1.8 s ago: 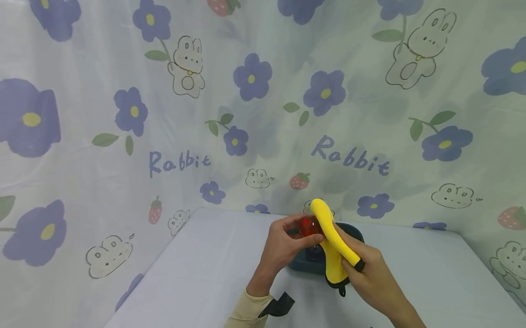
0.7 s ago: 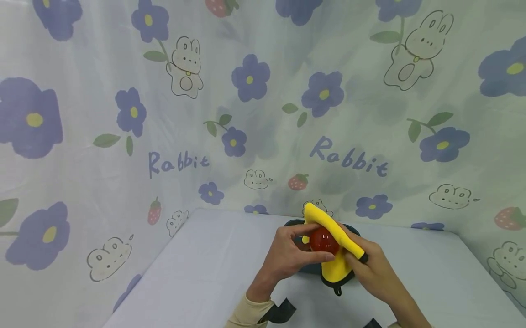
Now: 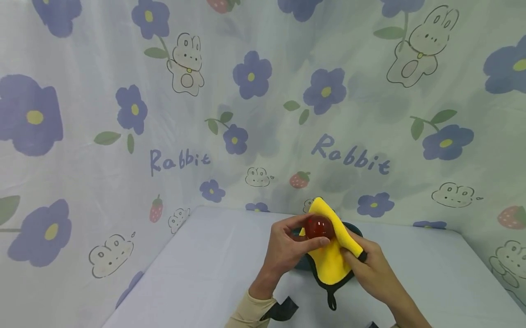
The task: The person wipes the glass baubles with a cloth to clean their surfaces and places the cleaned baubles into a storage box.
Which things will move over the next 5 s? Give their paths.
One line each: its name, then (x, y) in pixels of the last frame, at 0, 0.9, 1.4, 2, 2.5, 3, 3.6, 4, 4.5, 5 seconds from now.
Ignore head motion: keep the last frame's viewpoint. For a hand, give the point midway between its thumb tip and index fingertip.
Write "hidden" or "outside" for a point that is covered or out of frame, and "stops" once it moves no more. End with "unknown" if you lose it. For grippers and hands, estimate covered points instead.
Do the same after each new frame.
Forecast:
red glass bauble: (318, 229) (316, 233) (320, 242) (324, 237) (318, 227) (309, 220) (309, 225) (314, 240) (322, 242) (319, 231)
yellow cloth with black trim: (335, 249) (336, 243) (334, 239) (343, 242) (334, 248) (331, 247) (331, 240) (329, 238) (338, 240) (336, 247)
left hand: (316, 227) (316, 233) (323, 242) (322, 236) (315, 226) (301, 214) (311, 227) (320, 246) (323, 244) (317, 230)

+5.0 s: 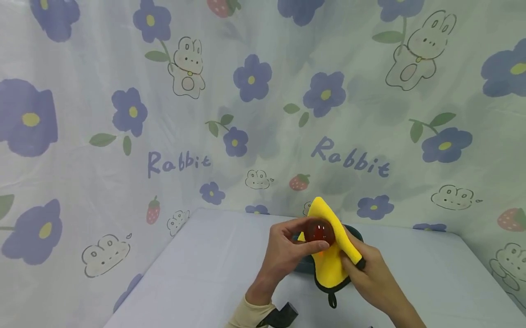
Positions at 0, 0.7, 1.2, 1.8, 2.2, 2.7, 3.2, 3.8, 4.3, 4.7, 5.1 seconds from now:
red glass bauble: (319, 232) (313, 227) (314, 237) (326, 247) (326, 243) (322, 234) (316, 226) (315, 232) (319, 244) (322, 242) (321, 238)
left hand: (317, 232) (311, 226) (318, 239) (326, 246) (325, 243) (320, 234) (314, 226) (317, 232) (320, 250) (323, 243) (320, 238)

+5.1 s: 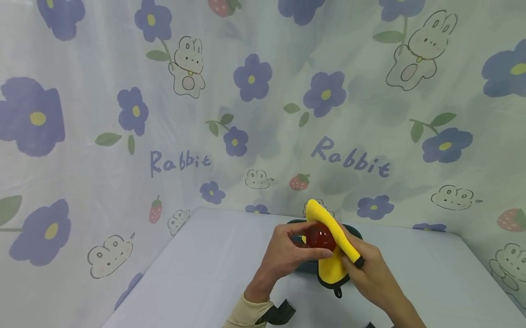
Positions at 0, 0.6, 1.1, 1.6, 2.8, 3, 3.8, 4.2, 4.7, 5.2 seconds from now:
red glass bauble: (321, 238) (314, 227) (310, 225) (309, 233) (319, 239) (318, 235) (310, 228) (313, 232) (316, 244) (322, 242)
yellow cloth with black trim: (339, 242) (331, 248) (329, 247) (330, 243) (339, 243) (337, 246) (331, 249) (332, 243) (330, 241) (340, 241)
left hand: (320, 238) (312, 228) (309, 223) (314, 233) (318, 238) (316, 233) (308, 226) (312, 233) (320, 246) (323, 242)

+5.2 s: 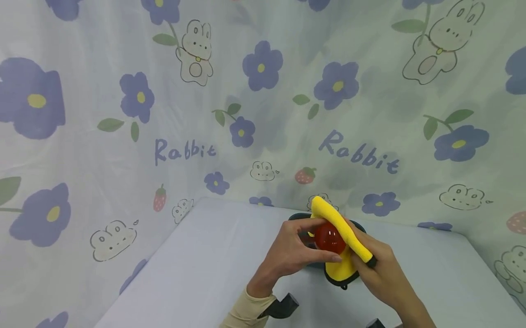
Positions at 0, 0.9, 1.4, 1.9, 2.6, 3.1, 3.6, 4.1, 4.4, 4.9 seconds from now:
red glass bauble: (330, 239) (324, 225) (324, 227) (322, 236) (330, 238) (326, 229) (323, 225) (322, 229) (324, 237) (331, 241)
left hand: (331, 239) (322, 224) (323, 227) (324, 244) (329, 239) (325, 228) (321, 223) (326, 232) (328, 246) (333, 243)

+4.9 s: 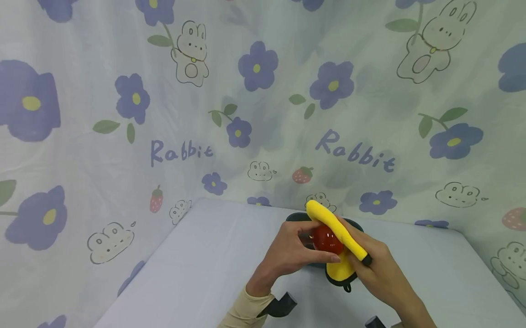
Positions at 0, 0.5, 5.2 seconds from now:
red glass bauble: (328, 240) (329, 236) (306, 239)
left hand: (330, 242) (328, 239) (297, 248)

